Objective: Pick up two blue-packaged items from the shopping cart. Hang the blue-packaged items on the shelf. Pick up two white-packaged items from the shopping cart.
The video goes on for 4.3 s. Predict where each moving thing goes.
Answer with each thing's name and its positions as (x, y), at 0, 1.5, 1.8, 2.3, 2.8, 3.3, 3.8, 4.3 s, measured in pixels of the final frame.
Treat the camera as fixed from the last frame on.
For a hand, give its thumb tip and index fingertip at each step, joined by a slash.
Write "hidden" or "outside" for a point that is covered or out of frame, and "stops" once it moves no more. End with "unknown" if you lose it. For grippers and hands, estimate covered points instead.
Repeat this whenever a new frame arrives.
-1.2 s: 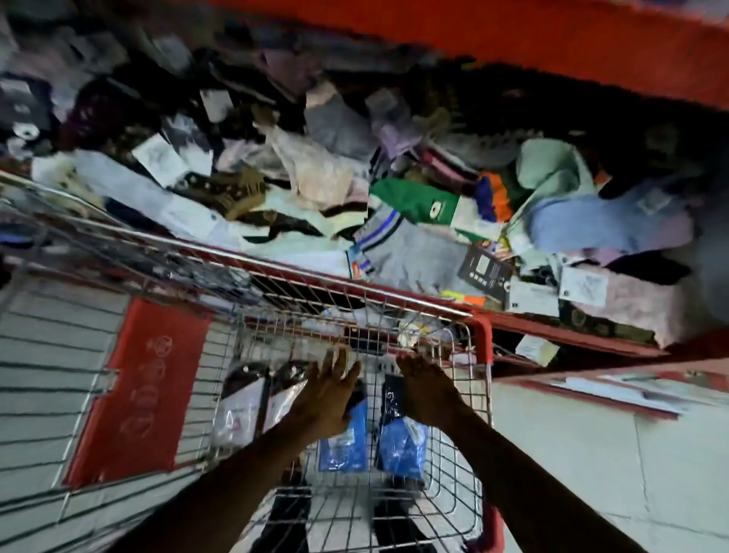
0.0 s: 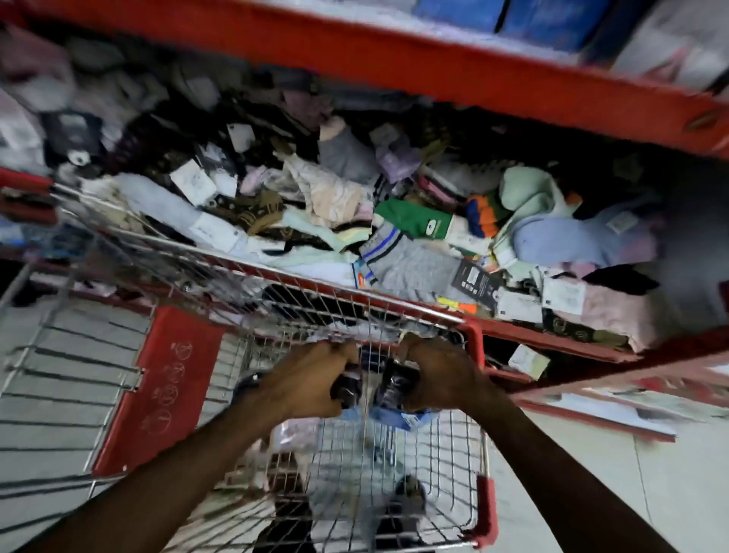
blue and black Jockey sock pack: (346, 396) outside outside outside stops
blue and black Jockey sock pack: (400, 396) outside outside outside stops
white and black Reebok sock pack: (243, 408) (243, 408) (243, 408) (243, 408) (243, 408) (243, 408) (245, 419) (235, 434)
white and black Reebok sock pack: (296, 426) (296, 426) (296, 426) (296, 426) (296, 426) (296, 426) (292, 416) (277, 439)
left hand: (344, 403)/(355, 361) outside outside outside (295, 290)/(287, 223) (244, 410)/(262, 354) (243, 406)/(267, 370) (243, 415)/(256, 386)
right hand: (399, 400)/(400, 357) outside outside outside (362, 288)/(359, 211) (290, 385)/(296, 343) (290, 405)/(305, 377) (277, 436)/(293, 393)

